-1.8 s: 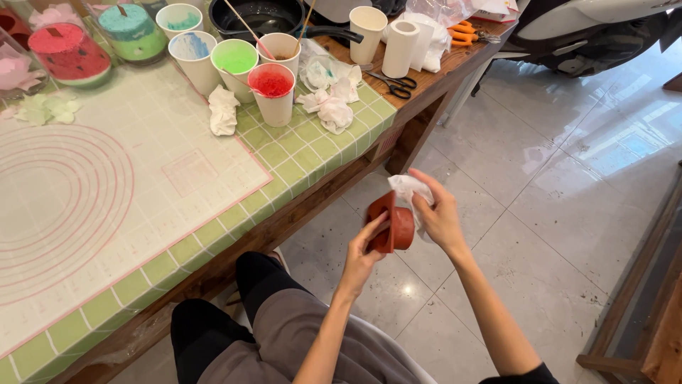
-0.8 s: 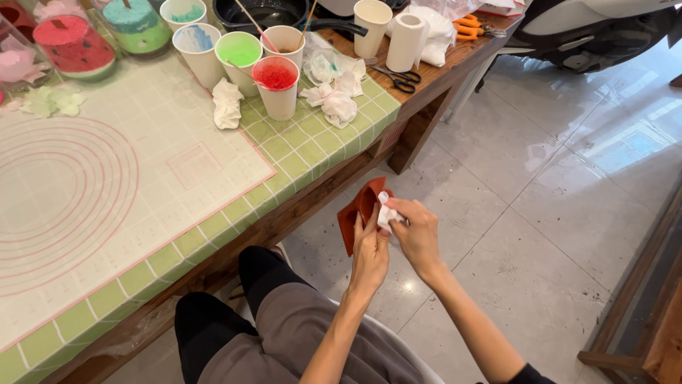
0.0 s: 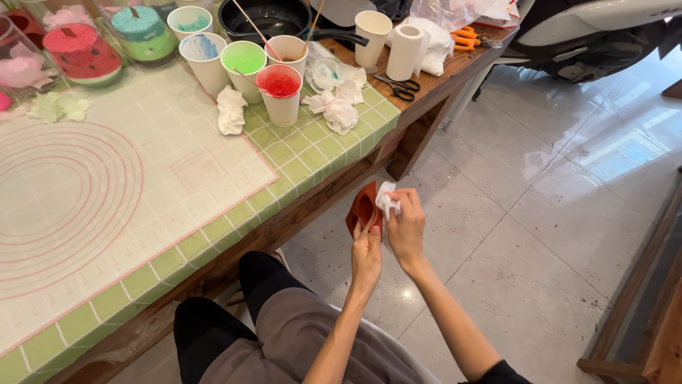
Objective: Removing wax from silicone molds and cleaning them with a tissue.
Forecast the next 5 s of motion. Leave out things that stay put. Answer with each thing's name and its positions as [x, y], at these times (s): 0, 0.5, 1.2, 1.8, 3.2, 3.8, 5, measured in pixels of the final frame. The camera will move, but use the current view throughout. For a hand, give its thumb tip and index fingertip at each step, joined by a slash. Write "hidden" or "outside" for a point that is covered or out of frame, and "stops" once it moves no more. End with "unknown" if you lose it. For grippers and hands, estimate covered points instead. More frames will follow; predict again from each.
red-brown two-cavity silicone mold: [363, 208] [355, 215] [376, 211] [376, 219] [359, 220] [356, 211] [349, 220]
white wiping tissue: [387, 198] [376, 218] [409, 213] [434, 195] [389, 227] [386, 212] [377, 226]
left hand: [376, 227]/[382, 214] [362, 220]/[368, 211] [388, 227]/[384, 226] [365, 218]/[375, 210] [369, 227]/[379, 222] [372, 231]/[379, 225] [378, 242]/[385, 235]
right hand: [390, 203]/[390, 195] [378, 227]/[378, 212] [406, 213]/[399, 207] [439, 194]/[428, 189] [407, 235]/[390, 225] [387, 231]/[382, 217] [381, 226]/[378, 217]

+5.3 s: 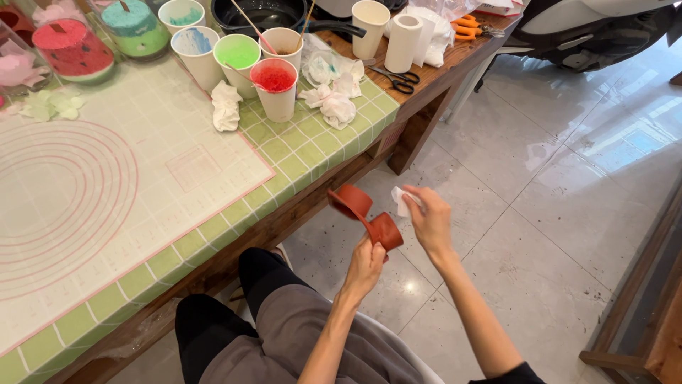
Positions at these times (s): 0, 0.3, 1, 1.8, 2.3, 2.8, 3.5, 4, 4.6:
red-brown two-cavity silicone mold: [367, 219] [359, 206] [353, 211] [355, 224] [353, 216] [371, 234] [372, 233] [382, 237] [372, 253]
white wiping tissue: [402, 201] [390, 216] [375, 230] [390, 228] [373, 235] [389, 236] [399, 235] [406, 221] [374, 222]
left hand: [378, 244]/[387, 239] [385, 246]/[389, 223] [363, 234]/[369, 219] [349, 231]/[357, 219] [351, 229]/[361, 223] [354, 232]/[366, 225] [349, 219]/[361, 220] [371, 228]/[382, 225] [354, 222]/[368, 215]
right hand: [404, 200]/[403, 189] [391, 218]/[386, 207] [379, 223]/[377, 208] [403, 227]/[390, 217] [390, 239]/[374, 233] [396, 240]/[391, 230] [397, 233]/[391, 214] [405, 213]/[401, 213] [381, 217]/[375, 206]

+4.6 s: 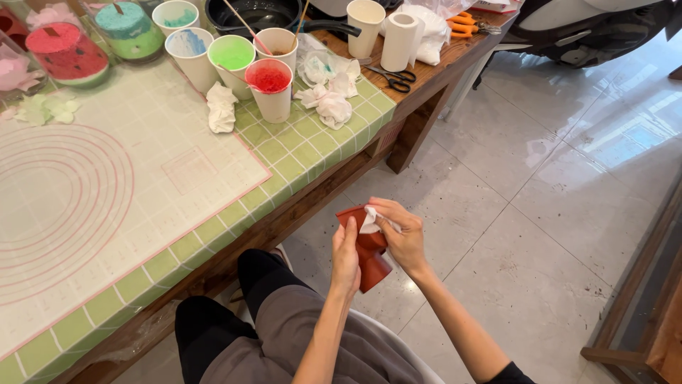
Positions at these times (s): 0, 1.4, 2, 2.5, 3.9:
red-brown two-cavity silicone mold: [369, 251] [369, 258] [367, 245] [359, 250] [358, 238]
white wiping tissue: [370, 220] [371, 214] [391, 217] [357, 227] [396, 226]
left hand: [350, 221]/[364, 213] [343, 215]/[360, 210] [357, 226]/[365, 212] [332, 215]/[351, 211] [317, 211]/[339, 205]
right hand: [376, 215]/[371, 203] [379, 229]/[369, 209] [382, 221]/[386, 219] [369, 239]/[351, 227] [403, 239]/[388, 231]

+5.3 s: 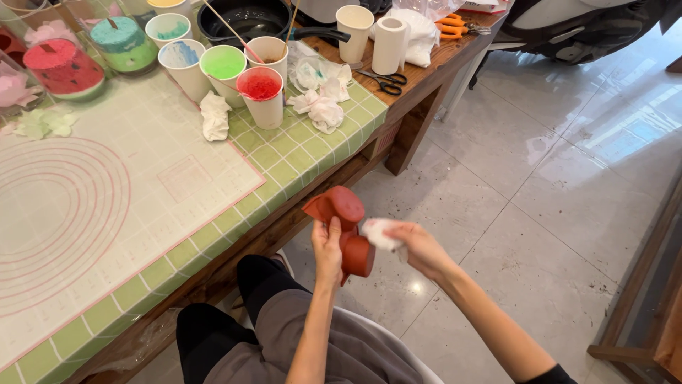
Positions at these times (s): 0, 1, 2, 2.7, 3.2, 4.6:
red-brown two-cavity silicone mold: [344, 229] [354, 234] [355, 228] [374, 217] [366, 228] [379, 200]
white wiping tissue: [380, 233] [373, 227] [374, 219] [390, 206] [368, 231] [399, 219]
left hand: [335, 216]/[335, 203] [335, 215]/[352, 213] [343, 224]/[353, 210] [376, 241]/[368, 210] [349, 220]/[369, 225] [380, 241]/[385, 226]
right hand: [387, 229]/[373, 225] [383, 238]/[366, 229] [389, 224]/[372, 215] [392, 216]/[383, 203] [384, 230]/[368, 233] [403, 219]/[391, 204]

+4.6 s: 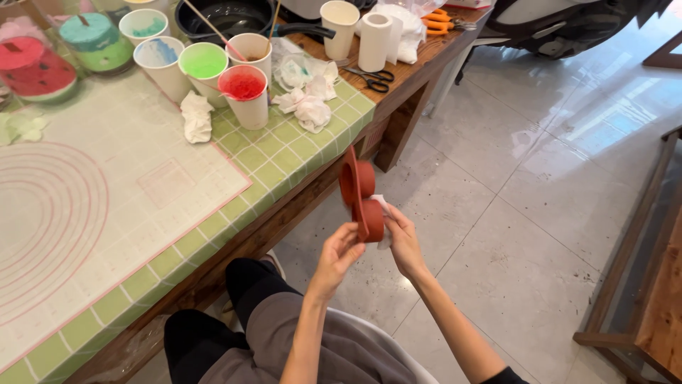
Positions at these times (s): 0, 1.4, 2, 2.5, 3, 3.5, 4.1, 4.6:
red-brown two-cavity silicone mold: [361, 198] [358, 220] [355, 225] [367, 230] [357, 239] [342, 217] [340, 243] [342, 247]
white wiping tissue: [383, 217] [349, 236] [373, 215] [373, 219] [356, 229] [413, 199] [380, 209] [371, 216]
left hand: [363, 239]/[368, 223] [341, 222]/[348, 229] [341, 228]/[346, 224] [359, 232]/[364, 215] [342, 226]/[350, 215] [326, 228]/[327, 202] [322, 226]/[337, 218] [328, 226]/[338, 216]
right hand: [386, 216]/[373, 202] [373, 246]/[352, 238] [385, 217]/[373, 213] [376, 229]/[375, 217] [379, 245]/[358, 232] [416, 210]/[404, 199] [393, 218]/[366, 210] [382, 222]/[354, 217]

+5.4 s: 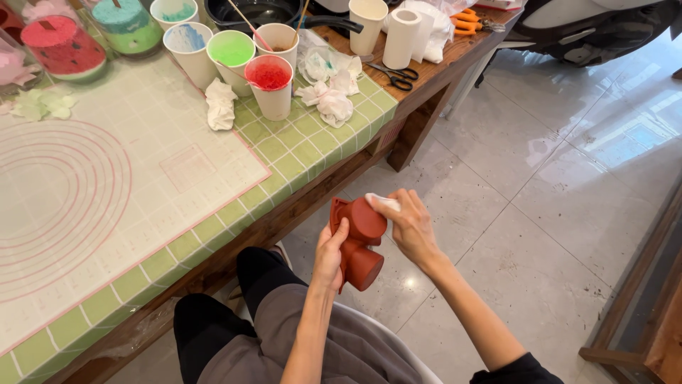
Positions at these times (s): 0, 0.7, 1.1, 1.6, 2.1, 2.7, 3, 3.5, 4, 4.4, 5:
red-brown two-cavity silicone mold: [358, 241] [358, 231] [370, 235] [358, 233] [354, 220] [391, 214] [403, 209] [402, 199] [365, 198] [343, 195] [322, 193]
white wiping tissue: [385, 202] [407, 208] [403, 213] [397, 233] [424, 228] [416, 233] [413, 236] [408, 239] [413, 229] [417, 220] [409, 198]
left hand: [343, 217]/[356, 209] [322, 205]/[346, 194] [341, 214]/[360, 209] [346, 214]/[352, 200] [343, 209]/[349, 199] [384, 233]/[398, 216] [406, 253]/[429, 207] [346, 219]/[346, 221] [337, 217]/[345, 201] [319, 214]/[326, 200] [301, 214]/[306, 203]
right hand: [394, 212]/[369, 198] [406, 222]/[399, 200] [400, 229]/[393, 204] [408, 248]/[387, 236] [430, 236]/[411, 226] [415, 224]/[409, 218] [428, 206]/[406, 194] [421, 203]/[398, 194] [421, 203]/[402, 196] [417, 213]/[425, 205] [413, 202]/[419, 204]

